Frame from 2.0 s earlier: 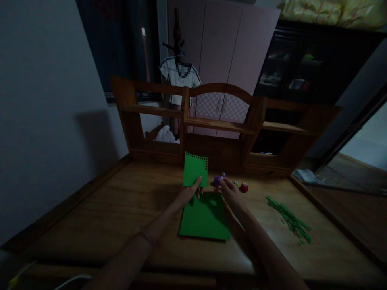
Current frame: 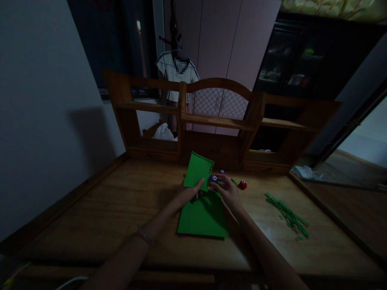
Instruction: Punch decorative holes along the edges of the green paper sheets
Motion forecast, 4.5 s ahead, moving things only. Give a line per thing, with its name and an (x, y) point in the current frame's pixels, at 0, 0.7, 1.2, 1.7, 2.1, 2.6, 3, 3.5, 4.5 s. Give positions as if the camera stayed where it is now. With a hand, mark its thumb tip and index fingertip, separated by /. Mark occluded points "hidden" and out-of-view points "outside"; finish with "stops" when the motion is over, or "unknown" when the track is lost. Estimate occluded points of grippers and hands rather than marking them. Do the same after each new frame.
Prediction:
small green sheet with punched edges: (198, 172) (202, 171) (205, 176) (205, 175) (205, 175) (205, 175) stops
left hand: (203, 180)/(197, 196) (204, 182)/(198, 199) (206, 183)/(203, 195) (207, 183)/(204, 195) (205, 184)/(203, 197) (206, 184)/(203, 196) stops

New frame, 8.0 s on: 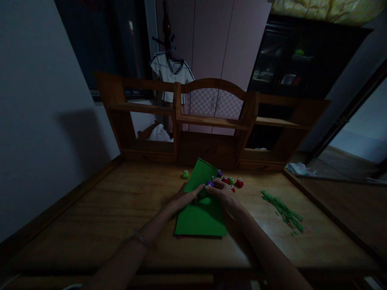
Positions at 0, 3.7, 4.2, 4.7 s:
right hand: (208, 188)/(209, 185) (209, 186)/(208, 183) (220, 174)/(212, 181) (221, 176)/(212, 182)

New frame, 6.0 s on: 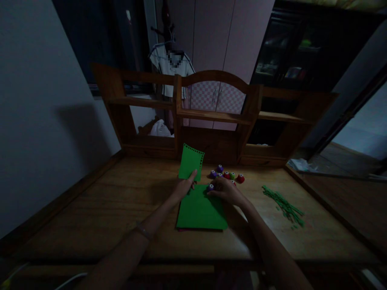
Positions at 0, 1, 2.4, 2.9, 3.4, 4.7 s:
purple craft punch: (211, 188) (242, 170) (234, 172) (229, 172) (225, 170) (220, 171)
right hand: (211, 194)/(211, 186) (247, 165)/(245, 176) (236, 166)/(237, 178) (232, 168)/(229, 172) (224, 171)/(223, 171) (218, 175)/(220, 174)

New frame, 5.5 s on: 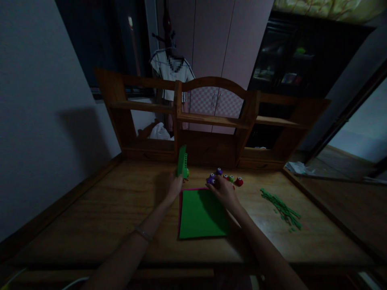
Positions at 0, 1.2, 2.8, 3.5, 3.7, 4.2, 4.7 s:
small green sheet with punched edges: (182, 162) (171, 183) stops
purple craft punch: (211, 180) (198, 183) stops
stack of green-topped paper sheets: (203, 213) (202, 215) (217, 219) (228, 219) (218, 224) (203, 235) (202, 223)
left hand: (183, 170)/(185, 177) (195, 185)/(193, 184) unknown
right hand: (210, 183)/(212, 182) (221, 246)/(211, 229) (241, 240)/(231, 225) (257, 240)/(247, 221) (253, 234)/(245, 213) (220, 220)/(221, 196) (219, 215)/(215, 199)

